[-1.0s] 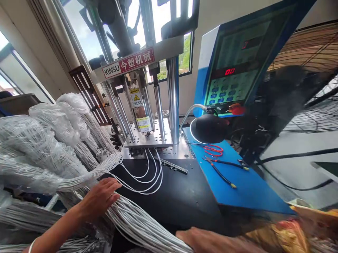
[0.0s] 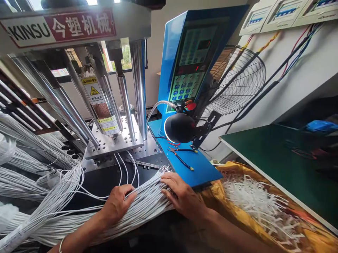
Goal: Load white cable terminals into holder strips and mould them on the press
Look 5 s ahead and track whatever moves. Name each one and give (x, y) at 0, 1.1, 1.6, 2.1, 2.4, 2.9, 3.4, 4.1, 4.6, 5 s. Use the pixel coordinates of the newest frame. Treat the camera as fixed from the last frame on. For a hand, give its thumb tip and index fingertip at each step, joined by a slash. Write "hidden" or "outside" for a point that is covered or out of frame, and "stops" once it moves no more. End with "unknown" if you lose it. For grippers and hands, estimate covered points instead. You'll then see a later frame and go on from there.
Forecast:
large white cable bundle with metal terminals: (132, 209) (95, 223) stops
metal holder strip: (147, 165) (147, 165) (147, 165) (147, 165) (147, 165) (147, 165) (147, 165) (144, 169) (137, 170) (139, 170)
small bunch of white cables: hidden (142, 188) (146, 195) (151, 218) (128, 217) (125, 225) (126, 218) (116, 231) (128, 227) (127, 229)
left hand: (137, 191)/(137, 198) (147, 185)/(144, 193) (146, 186)/(144, 193) (156, 225)/(155, 240) (138, 210)/(138, 223) (138, 202)/(139, 215) (137, 195)/(137, 210) (128, 194)/(136, 204) (141, 192)/(141, 203) (137, 188)/(138, 198)
right hand: (164, 191)/(159, 184) (149, 181)/(140, 178) (160, 183)/(154, 188) (154, 177)/(147, 178) (137, 186)/(131, 194) (129, 199)/(126, 198) (134, 197)/(127, 192) (151, 172)/(151, 173) (135, 185)/(139, 185) (136, 184)/(141, 184)

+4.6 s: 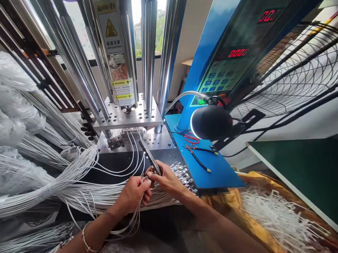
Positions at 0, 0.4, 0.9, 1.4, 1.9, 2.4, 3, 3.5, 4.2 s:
metal holder strip: (151, 159) (153, 159) (145, 160) (142, 162) (141, 165) stops
left hand: (152, 180)/(151, 189) (148, 176)/(148, 185) (150, 174)/(148, 186) (149, 174)/(148, 187) (146, 174)/(144, 186) (146, 174)/(144, 185) (139, 171)/(142, 178) (139, 170)/(143, 177) (135, 169)/(135, 176)
right hand: (147, 172)/(151, 173) (148, 171)/(153, 172) (152, 165)/(152, 174) (148, 168)/(152, 178) (148, 168)/(152, 178) (148, 170)/(152, 180) (149, 171)/(154, 180) (149, 171)/(153, 181) (151, 173)/(156, 183)

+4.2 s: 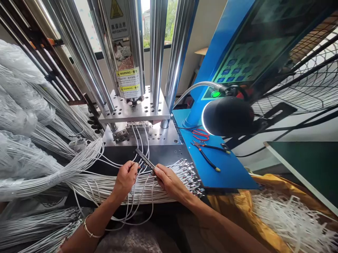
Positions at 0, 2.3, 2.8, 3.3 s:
metal holder strip: (147, 161) (173, 178) (166, 173) (160, 167)
metal holder strip: hidden (150, 147) (155, 153) (155, 153)
small bunch of white cables: (132, 156) hidden (76, 157) hidden
small bunch of white cables: (138, 193) (147, 196) (147, 190) (148, 185)
right hand: (155, 167)/(160, 177) (161, 151)/(163, 153) unknown

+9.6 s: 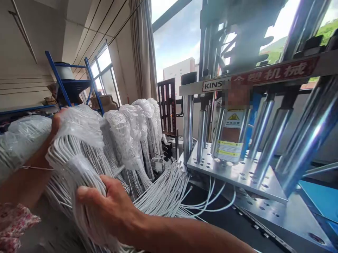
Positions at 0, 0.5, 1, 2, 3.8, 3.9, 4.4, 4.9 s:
tied white cable bundle with moulded ends: (82, 172) (92, 176) (101, 179) (116, 196) (116, 196) (116, 196) hidden hidden
metal holder strip: (267, 233) (267, 233) (267, 233) (267, 233) (267, 233) (254, 222) (257, 225) (241, 218)
small bunch of white cables: hidden hidden hidden hidden (227, 240) (224, 237) (217, 242) outside

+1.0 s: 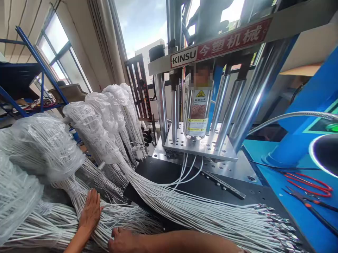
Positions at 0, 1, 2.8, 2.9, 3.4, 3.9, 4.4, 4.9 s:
tied white cable bundle with moulded ends: (74, 187) (89, 205) (89, 205) (89, 205) hidden hidden hidden hidden
metal holder strip: (223, 185) (223, 185) (223, 185) (217, 180) (219, 182) (209, 181) stops
small bunch of white cables: hidden hidden (200, 206) (198, 204) (193, 212) (205, 218) (207, 219) (204, 217)
left hand: (101, 201)/(100, 192) (202, 198)/(196, 197) (211, 205)/(211, 212) (208, 201)/(208, 210) (211, 187)/(211, 198) (225, 195)/(220, 208) (226, 195)/(222, 205) (219, 191)/(213, 203)
right hand: outside/(116, 252) outside/(211, 245) (216, 191)/(208, 183) (231, 190)/(220, 179) (229, 193)/(232, 197) (227, 185)/(228, 199) (226, 188)/(229, 202) (228, 189)/(233, 203)

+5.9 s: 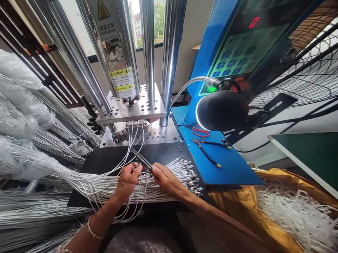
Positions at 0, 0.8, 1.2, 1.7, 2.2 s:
left hand: (142, 166)/(142, 171) (141, 167)/(144, 172) (132, 161)/(134, 164) (133, 160)/(137, 163) (139, 161)/(140, 169)

